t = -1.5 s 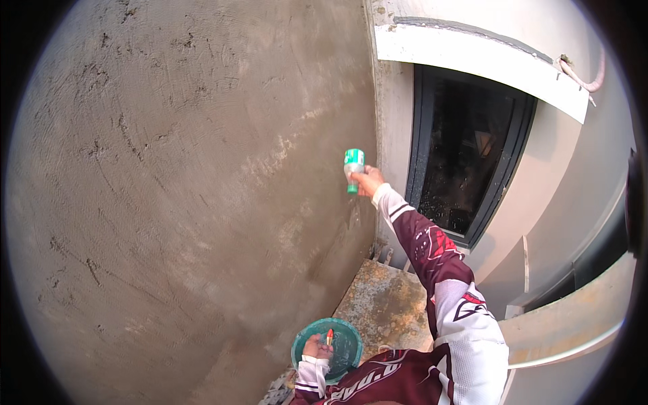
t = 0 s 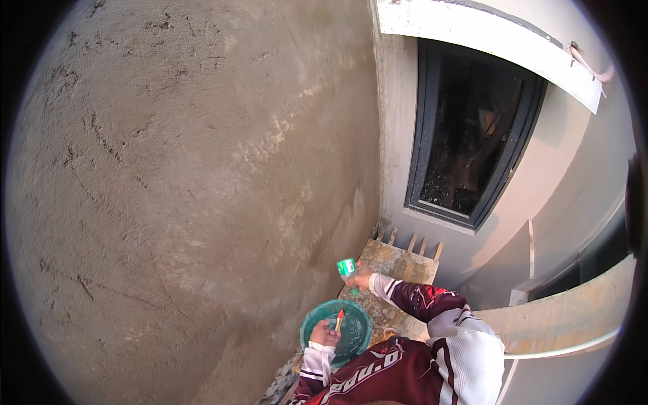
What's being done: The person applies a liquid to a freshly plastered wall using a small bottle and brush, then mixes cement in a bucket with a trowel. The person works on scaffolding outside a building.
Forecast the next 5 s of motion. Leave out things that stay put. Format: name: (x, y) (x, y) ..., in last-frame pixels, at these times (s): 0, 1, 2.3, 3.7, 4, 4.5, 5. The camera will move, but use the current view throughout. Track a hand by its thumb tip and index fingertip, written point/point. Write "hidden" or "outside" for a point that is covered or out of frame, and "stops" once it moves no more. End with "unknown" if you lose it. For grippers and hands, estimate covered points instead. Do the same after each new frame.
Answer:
cut plastic bottle with green label: (348, 272) (334, 326) (333, 292) (339, 266) (334, 338) (341, 340) (367, 276)
green water bucket with wire handle: (336, 332) (338, 327) (337, 332) (339, 336) (339, 334) (351, 327) (336, 334)
paintbrush with orange-tipped handle: (339, 323) (342, 315) (341, 324) (341, 330) (345, 321) (355, 317) (339, 326)
left hand: (327, 319)/(326, 323) (329, 316)/(329, 319) (327, 322)/(326, 326) (325, 328)/(325, 332) (328, 327)/(326, 334) (340, 322)/(337, 327) (330, 319)/(330, 321)
right hand: (348, 283)/(354, 268) (344, 332)/(334, 326) (344, 302)/(339, 288) (342, 276)/(344, 263) (347, 342)/(335, 334) (348, 345)/(340, 338) (364, 287)/(371, 275)

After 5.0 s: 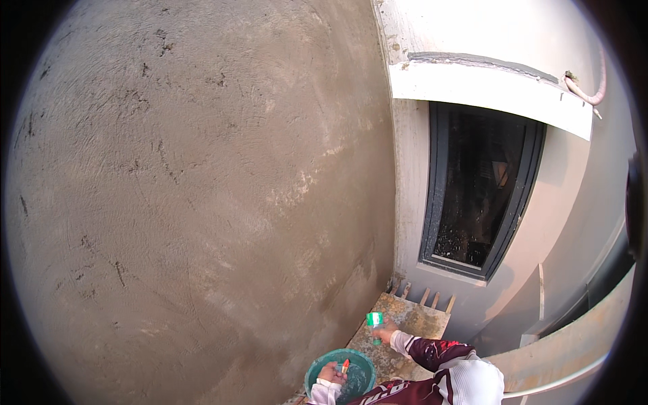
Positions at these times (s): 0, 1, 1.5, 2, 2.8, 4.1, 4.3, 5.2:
cut plastic bottle with green label: (375, 325) (339, 371) (336, 372) (335, 121) (327, 374) (291, 195) (328, 331) (334, 370)
green water bucket with wire handle: (340, 377) (332, 376) hidden hidden (324, 383) (330, 381) stops
paintbrush with orange-tipped handle: (344, 370) (338, 367) hidden hidden (327, 370) (333, 375) (335, 371) hidden
right hand: (371, 335)/(379, 324) (346, 378)/(338, 371) (344, 376)/(340, 363) (332, 129)/(339, 126) (339, 384)/(330, 374) (301, 211)/(299, 199) (340, 336)/(328, 324) (344, 379)/(339, 363)

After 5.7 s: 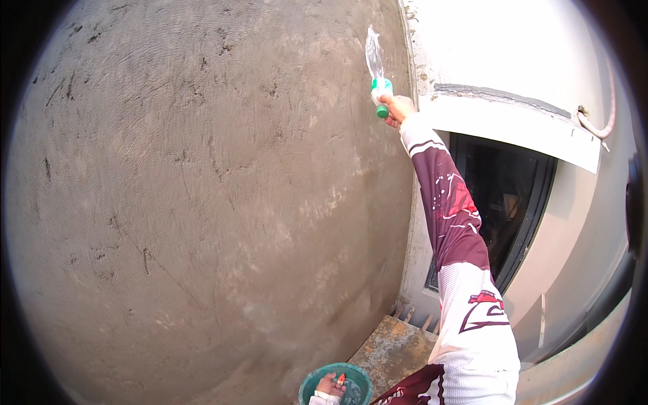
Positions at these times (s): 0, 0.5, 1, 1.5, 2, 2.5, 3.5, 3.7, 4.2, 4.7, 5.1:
cut plastic bottle with green label: (382, 96) (337, 349) (346, 328) (355, 306) (329, 352) (327, 355) (322, 360) (328, 404) outside (328, 395) (237, 357)
green water bucket with wire handle: (334, 386) (336, 387) (335, 383) (333, 394) (330, 392) (335, 382) outside (316, 403) (324, 399) (327, 404) outside
paintbrush with orange-tipped handle: hidden (339, 378) (338, 376) (336, 385) (334, 382) (338, 374) (313, 404) (314, 397) (321, 400) outside (329, 403)
right hand: (378, 107)/(382, 111) (349, 355)/(337, 343) (336, 400)/(332, 395) (353, 313)/(359, 299) (340, 358)/(334, 343) (338, 400)/(334, 397) (333, 368)/(324, 354) (348, 403)/(333, 395) (367, 397)/(354, 394) (344, 395)/(324, 389) (256, 362)/(242, 354)

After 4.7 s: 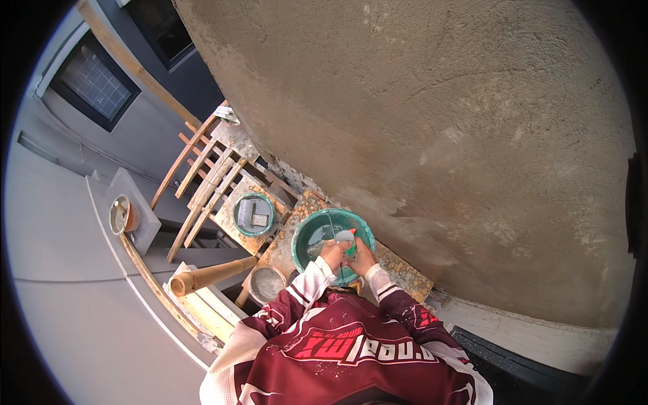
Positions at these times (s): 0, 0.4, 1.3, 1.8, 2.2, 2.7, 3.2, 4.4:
cut plastic bottle with green label: (346, 242) (382, 137) (375, 207) (353, 193) (334, 181) (309, 167) (296, 203) (320, 201)
green water bucket with wire handle: (332, 246) (328, 261) (312, 258) (310, 261) (332, 254) (304, 258) (283, 257) (300, 254)
paintbrush with orange-tipped handle: (329, 243) (334, 248) (319, 247) (316, 249) (340, 243) (309, 243) (283, 246) (302, 244)
left hand: (350, 242)/(350, 244) (334, 245)/(336, 245) (317, 243)/(319, 244) (330, 247)/(328, 250) (347, 246)/(346, 248) (317, 239)/(315, 243) (299, 237)/(297, 239) (317, 236)/(315, 239)
right hand: (346, 260)/(353, 237) (382, 165)/(388, 143) (376, 217)/(384, 203) (328, 264)/(321, 248) (335, 259)/(332, 245) (310, 177)/(317, 159) (305, 216)/(299, 191) (321, 209)/(327, 187)

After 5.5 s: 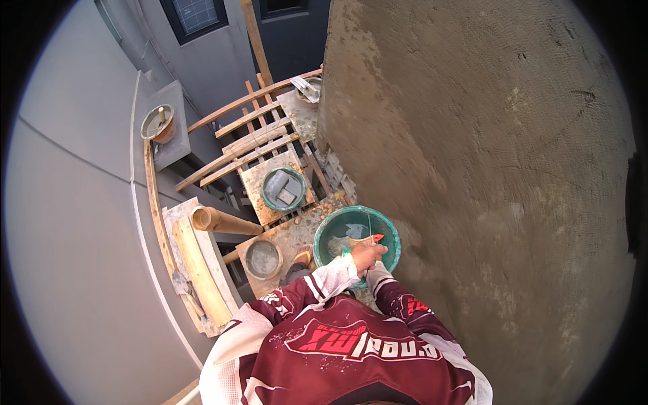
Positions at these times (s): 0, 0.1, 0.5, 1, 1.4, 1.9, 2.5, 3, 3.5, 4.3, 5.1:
cut plastic bottle with green label: (347, 254) (353, 256) (362, 209) (374, 136) (361, 172) (342, 255) (365, 254) (379, 134) (374, 190) (364, 268) (416, 298)
green water bucket with wire handle: (356, 245) (364, 250) (358, 255) (315, 240) (313, 234) (354, 242) (350, 253) (319, 241) (339, 242) (364, 261) (334, 247)
paintbrush with orange-tipped handle: (361, 241) (370, 246) (367, 249) (312, 235) (310, 231) (356, 237) (347, 251) (317, 236) (343, 235) (371, 256) (341, 243)
left hand: (385, 248)/(379, 250) (391, 254)/(386, 255) (383, 251)/(381, 254) (341, 235)/(337, 238) (338, 226)/(336, 230) (380, 247)/(374, 252) (370, 249)/(369, 252) (342, 238)/(339, 238) (361, 243)/(360, 246) (374, 261)/(372, 263) (337, 240)/(334, 243)
right hand: (360, 252)/(357, 248) (377, 253)/(366, 250) (362, 264)/(371, 252) (372, 145)/(383, 139) (358, 183)/(369, 167) (351, 271)/(357, 253) (363, 267)/(375, 249) (374, 143)/(388, 136) (347, 259)/(352, 240) (360, 275)/(368, 258) (407, 305)/(423, 299)

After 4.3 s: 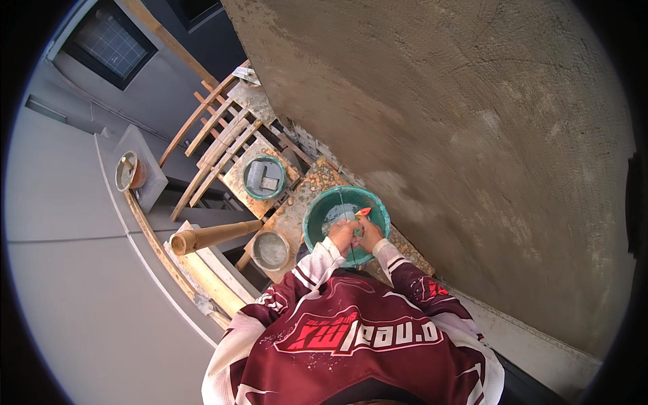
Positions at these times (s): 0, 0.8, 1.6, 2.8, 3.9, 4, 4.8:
cut plastic bottle with green label: (356, 230) (424, 242) (364, 227) (410, 203) (434, 233) (433, 231) (436, 281)
green water bucket with wire handle: (346, 226) (312, 222) (346, 230) (330, 231) (308, 225) (309, 226) (314, 226)
paintbrush with orange-tipped handle: (352, 218) (318, 215) (354, 227) (337, 225) (314, 221) (315, 221) (320, 222)
left hand: (357, 222)/(356, 224) (312, 214)/(311, 218) (348, 224)/(348, 226) (326, 218)/(325, 222) (293, 215)/(293, 220) (294, 216)/(294, 220) (302, 217)/(302, 221)
right hand: (355, 238)/(357, 218) (418, 252)/(432, 241) (374, 243)/(377, 221) (404, 210)/(418, 206) (428, 243)/(443, 235) (426, 241)/(441, 233) (428, 289)/(442, 285)

